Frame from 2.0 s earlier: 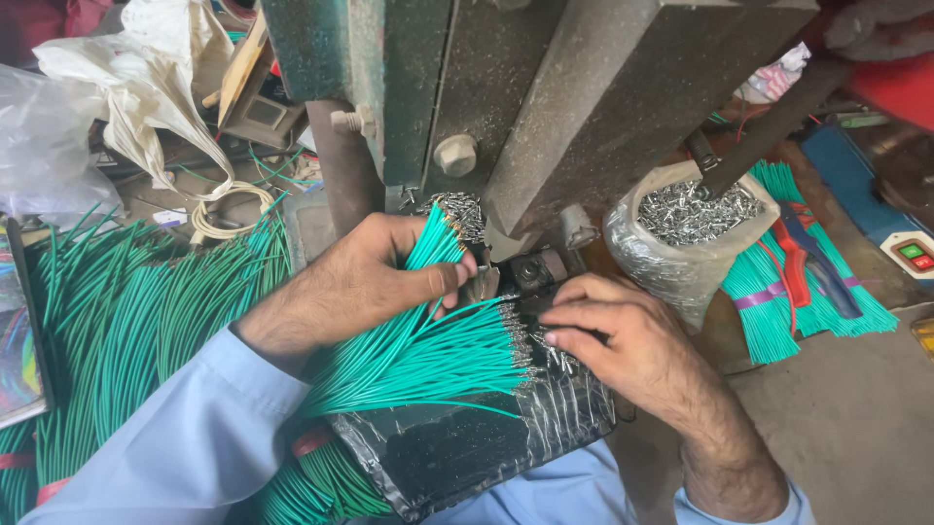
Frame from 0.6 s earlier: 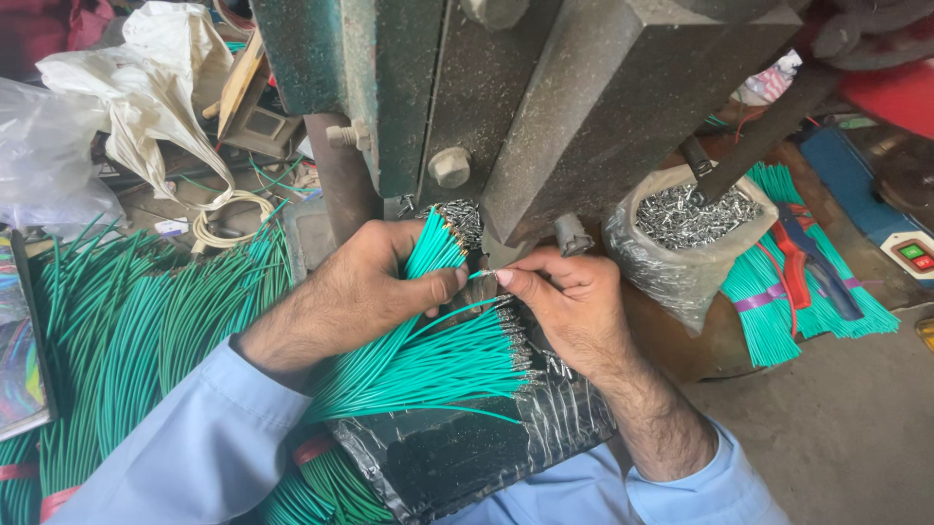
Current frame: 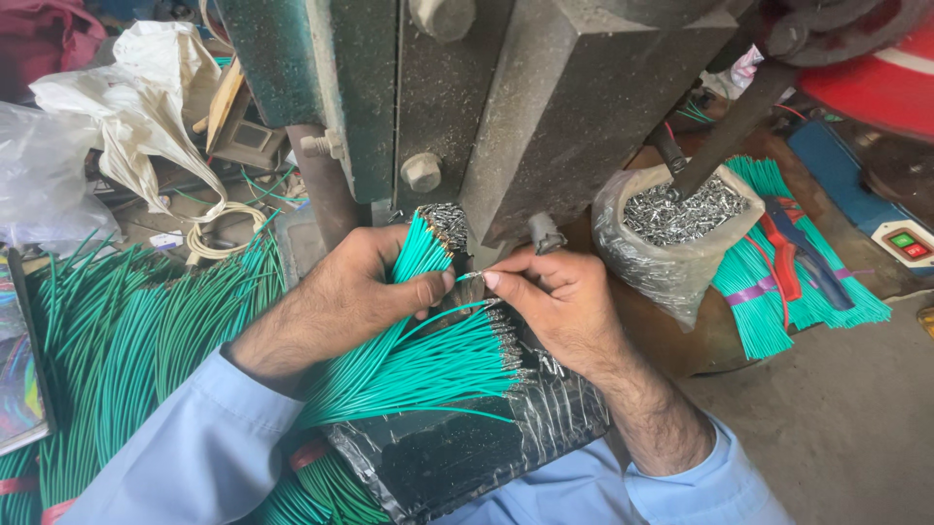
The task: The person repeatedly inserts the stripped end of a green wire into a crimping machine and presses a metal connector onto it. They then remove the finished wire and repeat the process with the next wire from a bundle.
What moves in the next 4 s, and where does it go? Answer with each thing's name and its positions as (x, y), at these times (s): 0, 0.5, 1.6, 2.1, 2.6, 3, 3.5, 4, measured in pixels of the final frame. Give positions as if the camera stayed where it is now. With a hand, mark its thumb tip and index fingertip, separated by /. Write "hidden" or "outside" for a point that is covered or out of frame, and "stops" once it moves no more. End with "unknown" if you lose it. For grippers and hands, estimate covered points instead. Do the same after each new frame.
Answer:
small metal connector: hidden hidden (482, 273) (495, 293) hidden hidden hidden hidden
left hand: (450, 284)/(445, 288) (456, 290)/(458, 299) (448, 287)/(454, 286) (457, 302)/(447, 302) (455, 295)/(460, 291) (453, 292)/(458, 290) stops
right hand: (497, 283)/(491, 274) (558, 340)/(554, 325) (497, 280)/(491, 273) (517, 295)/(507, 284) (557, 311)/(553, 298) (539, 274)/(535, 268) (507, 266)/(498, 261) (494, 275)/(487, 274)

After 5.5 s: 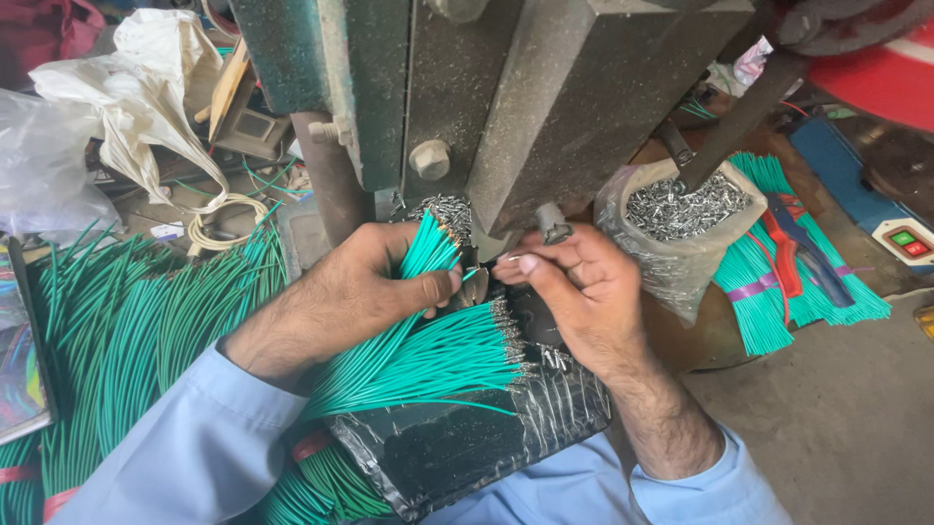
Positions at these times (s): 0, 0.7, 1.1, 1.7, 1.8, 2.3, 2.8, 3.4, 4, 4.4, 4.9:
small metal connector: (511, 258) (512, 262) (489, 266) (482, 268) (481, 268) hidden hidden hidden hidden hidden hidden
small metal connector: hidden hidden hidden hidden hidden hidden hidden hidden (551, 315) (529, 266) (483, 267)
right hand: (527, 268)/(520, 249) (518, 274)/(524, 264) (507, 268)/(500, 260) (493, 270)/(494, 276) (493, 272)/(491, 272) (534, 336)/(532, 323) (524, 274)/(518, 259) (499, 271)/(498, 269) (553, 329)/(556, 314) (547, 274)/(536, 263) (498, 271)/(494, 268)

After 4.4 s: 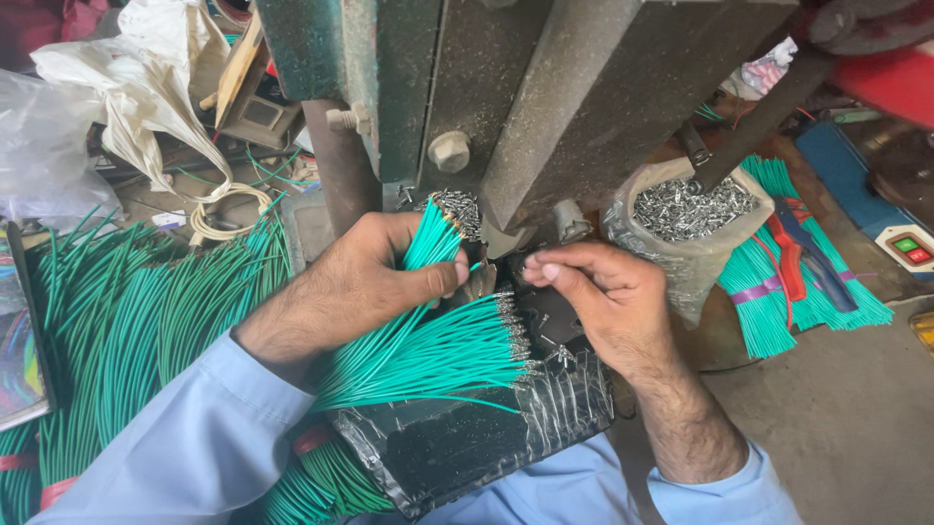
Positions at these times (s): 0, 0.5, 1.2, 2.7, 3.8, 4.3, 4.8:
small metal connector: (536, 264) (490, 264) hidden hidden hidden hidden hidden
right hand: (553, 272)/(543, 261) (504, 268)/(500, 265) (550, 311)/(536, 299) (504, 268)/(500, 266) (574, 315)/(566, 302) (598, 300)/(591, 290) (514, 263)/(508, 254)

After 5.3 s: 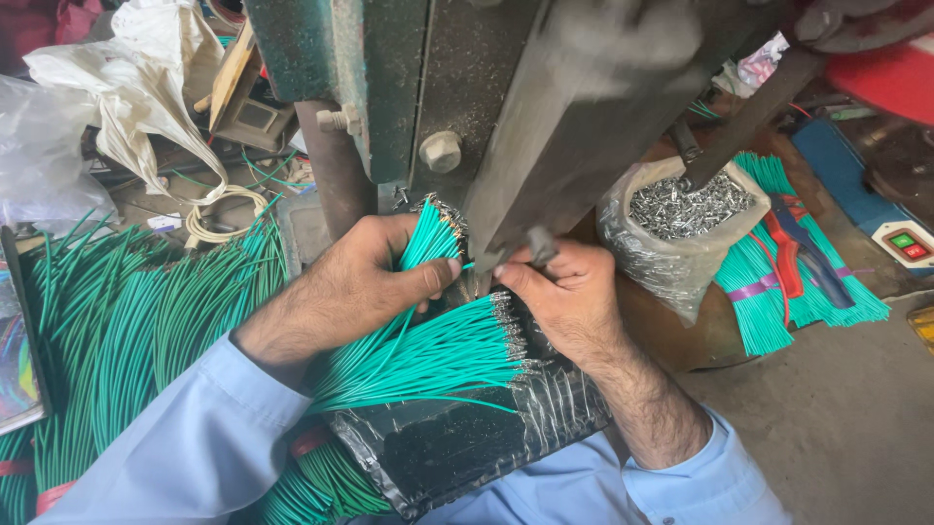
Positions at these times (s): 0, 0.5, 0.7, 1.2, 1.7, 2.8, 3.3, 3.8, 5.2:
small metal connector: hidden hidden hidden hidden hidden (538, 262) (487, 263) hidden hidden
left hand: (451, 271)/(448, 281) (461, 289)/(460, 283) (461, 280)/(465, 283) (458, 277)/(462, 276) (456, 271)/(455, 275) (457, 275)/(464, 273) (456, 270)/(458, 273) (462, 277)/(462, 281) (464, 281)/(465, 283)
right hand: (503, 269)/(501, 266) (543, 317)/(536, 301) (538, 332)/(535, 316) (521, 267)/(513, 255) (501, 268)/(502, 266) (552, 262)/(546, 254) (501, 266)/(495, 260) (555, 315)/(542, 300) (564, 301)/(553, 286)

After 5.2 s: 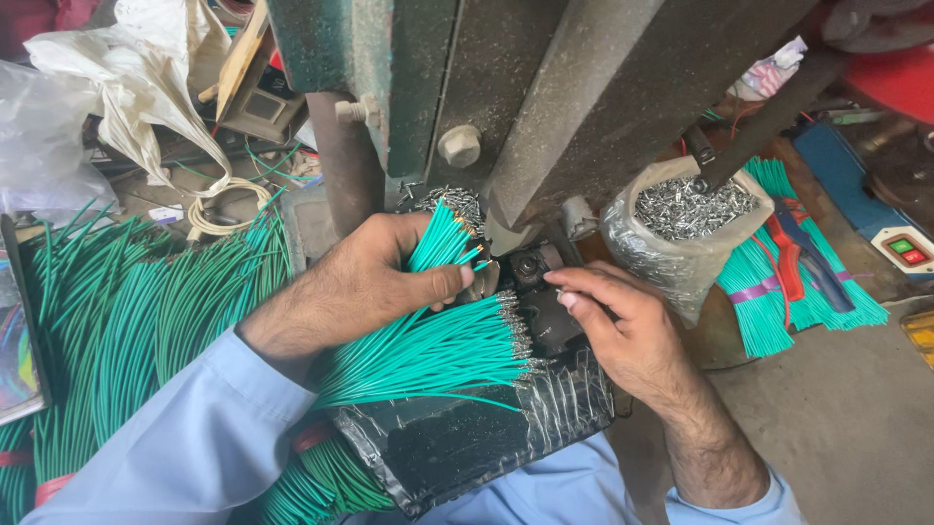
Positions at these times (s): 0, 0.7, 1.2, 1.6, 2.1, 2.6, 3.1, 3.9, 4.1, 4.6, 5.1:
bundle of green wires: (398, 330) (399, 328) (397, 327) (397, 326) (398, 328) (396, 326) (400, 326) (401, 323) (402, 326) (395, 326) (379, 321)
small metal connector: (559, 292) (491, 263) (502, 279) hidden hidden hidden hidden hidden hidden hidden hidden
small metal connector: hidden hidden hidden hidden hidden hidden (539, 360) (495, 258) (493, 259) (488, 259) hidden
left hand: (470, 279)/(470, 282) (463, 274)/(469, 269) (468, 266)/(456, 282) (469, 272)/(464, 277) (467, 269)/(465, 279) (466, 267)/(453, 282) (470, 269)/(472, 281) (468, 263)/(465, 275) (471, 267)/(465, 282) (464, 266)/(454, 281) (438, 285)/(436, 280)
right hand: (568, 301)/(557, 286) (506, 268)/(502, 261) (521, 284)/(512, 272) (548, 318)/(544, 307) (522, 267)/(514, 254) (506, 266)/(506, 264) (552, 363)/(547, 348) (515, 263)/(508, 255) (509, 265)/(505, 257) (502, 270)/(497, 260) (667, 212)/(673, 192)

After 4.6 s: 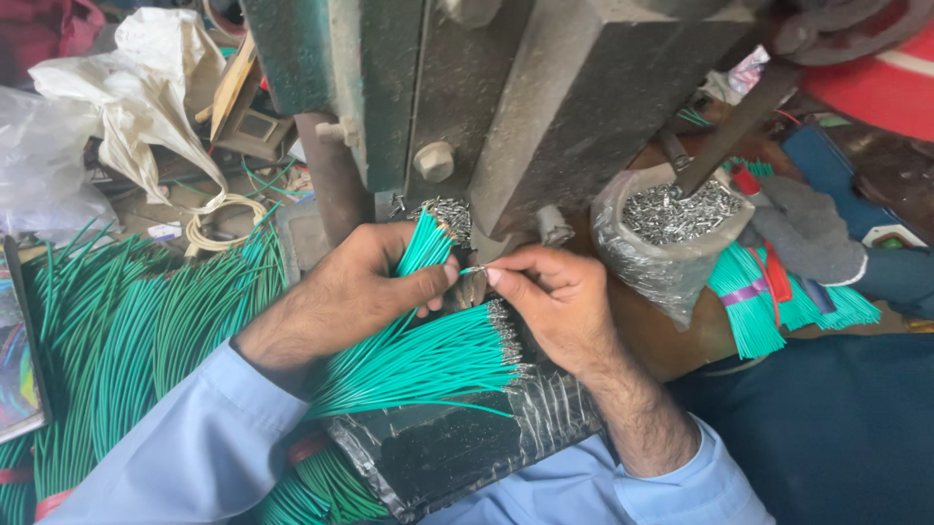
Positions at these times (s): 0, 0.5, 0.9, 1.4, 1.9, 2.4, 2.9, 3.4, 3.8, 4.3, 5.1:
bundle of green wires: (388, 335) (374, 331) (380, 327) (383, 331) (372, 330) (369, 325) (383, 330) stops
left hand: (455, 275)/(446, 291) (431, 295)/(429, 290) (426, 283)/(418, 293) (437, 279)/(425, 296) (418, 287)/(418, 292) (419, 287)/(422, 284) (451, 276)/(448, 282) (453, 277)/(456, 277) (451, 278)/(454, 280) (449, 276)/(453, 276) (447, 275)/(446, 278)
right hand: (494, 279)/(489, 269) (656, 217)/(662, 198) (674, 207)/(667, 195) (691, 197)/(685, 183) (542, 345)/(527, 337) (540, 342)/(522, 329) (539, 293)/(536, 281) (543, 286)/(538, 271) (503, 270)/(492, 260) (492, 270)/(485, 260) (495, 268)/(485, 259)

